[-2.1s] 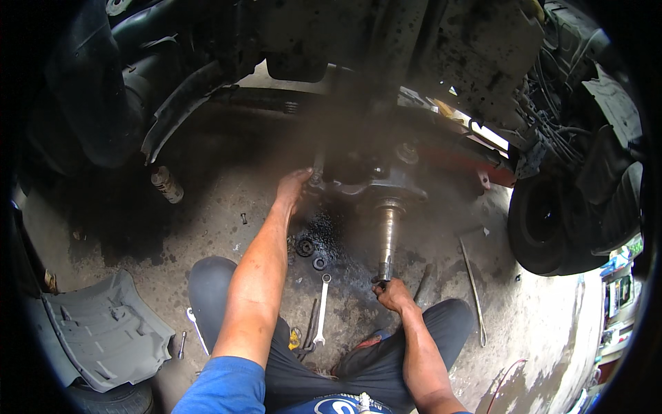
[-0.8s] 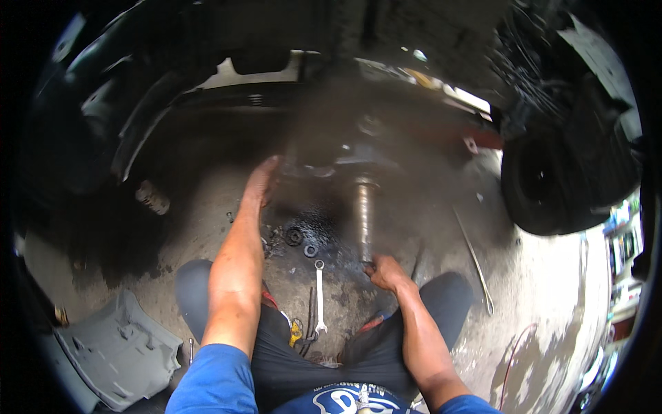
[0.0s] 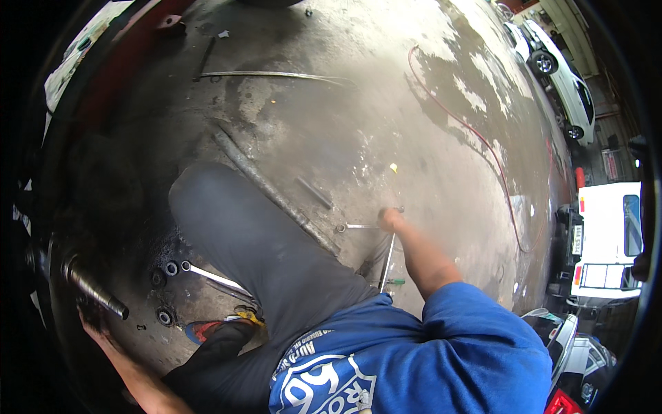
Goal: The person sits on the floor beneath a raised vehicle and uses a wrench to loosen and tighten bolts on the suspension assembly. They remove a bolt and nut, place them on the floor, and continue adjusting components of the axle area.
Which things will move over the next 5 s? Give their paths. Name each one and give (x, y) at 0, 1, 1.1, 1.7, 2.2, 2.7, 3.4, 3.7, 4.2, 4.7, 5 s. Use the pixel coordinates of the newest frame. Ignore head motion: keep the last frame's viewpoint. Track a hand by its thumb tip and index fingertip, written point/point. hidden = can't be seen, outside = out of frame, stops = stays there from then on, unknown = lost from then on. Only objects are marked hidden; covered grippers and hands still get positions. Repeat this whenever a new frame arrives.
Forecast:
short steel bar: (316, 193) (316, 193) (316, 193) (316, 193) hidden hidden (61, 305) (60, 300) (48, 294) (58, 302) (61, 302)
left hand: (77, 305)/(79, 296) (86, 298)/(79, 294) (90, 301)/(80, 294) (89, 308)/(81, 300) (91, 305)/(87, 298) (88, 284)/(85, 279) (157, 257)/(161, 252) (147, 247)/(149, 243) (144, 241)/(149, 239) (149, 244)/(152, 240) (150, 244)/(152, 240)
right hand: (380, 225)/(382, 222) (325, 183)/(322, 175) (335, 195)/(331, 189) (345, 209)/(347, 199) (312, 164)/(317, 156) unknown

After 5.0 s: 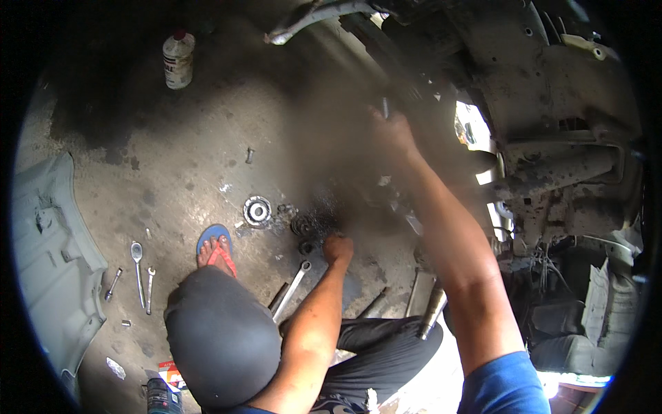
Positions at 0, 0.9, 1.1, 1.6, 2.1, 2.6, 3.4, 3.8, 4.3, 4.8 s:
short steel bar: (386, 108) hidden hidden (390, 101) (381, 92) (399, 86) (385, 99) (379, 87) (408, 100) (453, 126)
left hand: (342, 239)/(340, 236) (350, 238)/(347, 237) (349, 241)/(347, 240) (356, 201)/(354, 201) (346, 230)/(346, 232) (346, 229)/(345, 229) (344, 232)/(343, 232) (343, 234)/(343, 235) (374, 177)/(371, 178) (379, 169)/(370, 165)
right hand: (370, 97)/(384, 107) (386, 101)/(392, 111) (421, 100)/(418, 110) (365, 105)/(375, 119) (363, 107)/(368, 117) (378, 107)/(382, 113) (372, 110)/(374, 121) (362, 105)/(368, 120) (379, 109)/(387, 108) (455, 168)/(459, 156)

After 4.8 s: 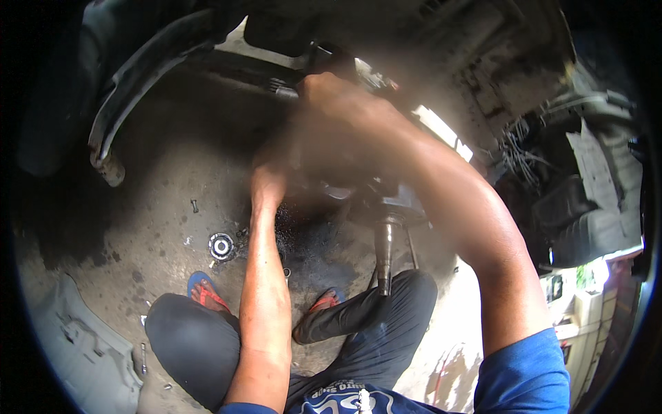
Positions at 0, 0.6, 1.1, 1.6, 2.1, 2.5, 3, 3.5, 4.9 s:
short steel bar: (291, 93) (280, 305) (269, 281) (252, 315) (255, 282) (278, 225) (288, 224) (292, 235) hidden
left hand: (285, 162)/(280, 162) (204, 131)/(195, 124) (240, 198)/(231, 181) (252, 228)/(247, 207) (257, 228)/(251, 206) (247, 226)/(242, 203) (251, 227)/(246, 203) (253, 213)/(246, 191) (224, 213)/(226, 201)
right hand: (315, 126)/(320, 113) (264, 296)/(272, 298) (261, 289)/(266, 289) (252, 330)/(259, 322) (249, 288)/(250, 296) (282, 225)/(271, 235) (287, 226)/(278, 237) (288, 234)/(278, 232) (235, 106)/(251, 100)

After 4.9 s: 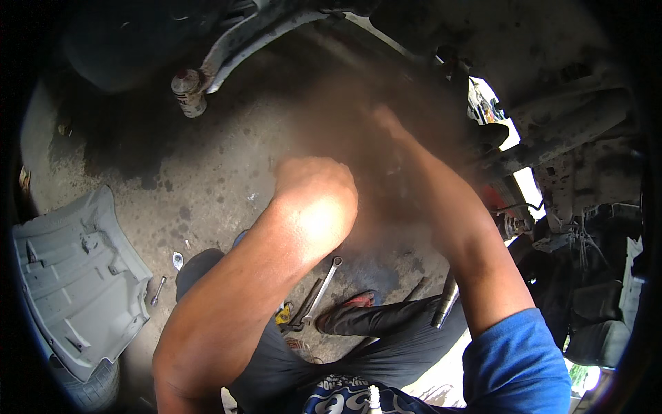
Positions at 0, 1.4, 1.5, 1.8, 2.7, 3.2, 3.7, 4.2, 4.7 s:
large silver combination wrench: (322, 290) (322, 290) (322, 290) (322, 290) (322, 290) (320, 281) (313, 279) (349, 301) (367, 274)
short steel bar: hidden (420, 356) (405, 360) hidden hidden hidden hidden hidden hidden
left hand: (325, 198)/(327, 183) (303, 208)/(300, 186) (298, 207)/(294, 184) (303, 198)/(297, 178) (309, 292)/(306, 290) (302, 315)/(300, 312) (304, 310)/(301, 307) (346, 303)/(338, 294) (384, 205)/(374, 223)
right hand: (351, 84)/(366, 83) (434, 342)/(437, 341) (413, 345)/(416, 343) (352, 344)/(352, 342) (354, 361)/(353, 357) (352, 379)/(351, 376) (355, 368)/(354, 364) (465, 372)/(467, 366) (350, 290)/(343, 274)

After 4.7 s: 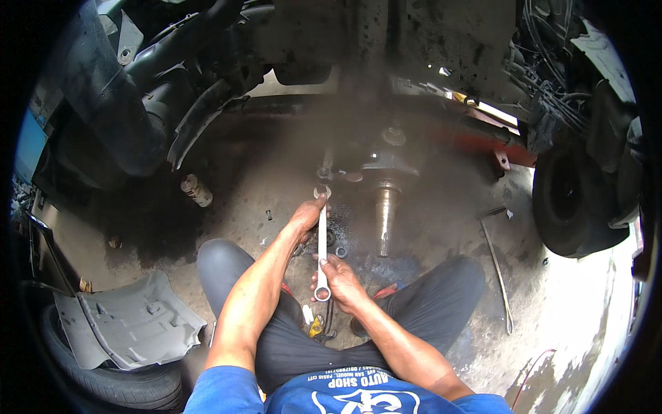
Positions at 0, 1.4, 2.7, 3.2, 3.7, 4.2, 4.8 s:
large silver combination wrench: (323, 243) (291, 202) (281, 206) (295, 200) (294, 195) (294, 193) (271, 245)
left hand: (325, 194)/(329, 211) (243, 213)/(248, 222) (239, 214)/(247, 220) (243, 216)/(246, 219) (242, 210)/(245, 215) (233, 207)/(237, 214) (285, 167)/(284, 163)
right hand: (320, 263)/(318, 256) (282, 201)/(275, 204) (297, 190)/(282, 196) (272, 200)/(256, 217) (274, 196)/(259, 215) (278, 192)/(264, 211) (253, 255)/(249, 269)

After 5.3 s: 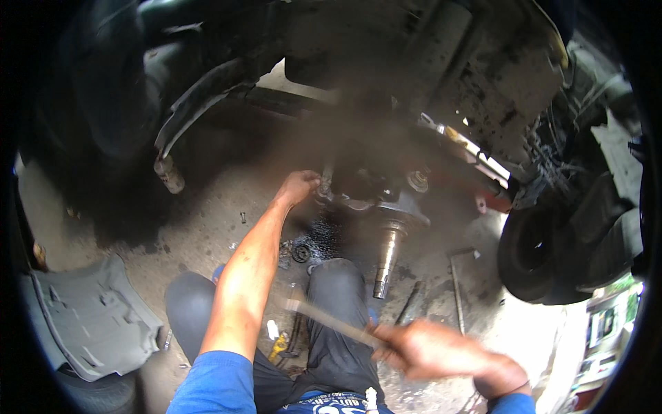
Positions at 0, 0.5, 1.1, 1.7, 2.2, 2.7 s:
large silver combination wrench: (350, 329) hidden hidden (351, 138) (414, 385) (379, 380)
left hand: (318, 180)/(319, 181) (297, 219)/(295, 220) (311, 214)/(308, 215) (310, 172)/(312, 167) (304, 182)/(304, 167) outside
right hand: (375, 352)/(366, 328) (330, 154)/(334, 154) (325, 155)/(330, 154) (394, 171)/(384, 148) (406, 391)/(406, 397) (358, 387)/(357, 392)

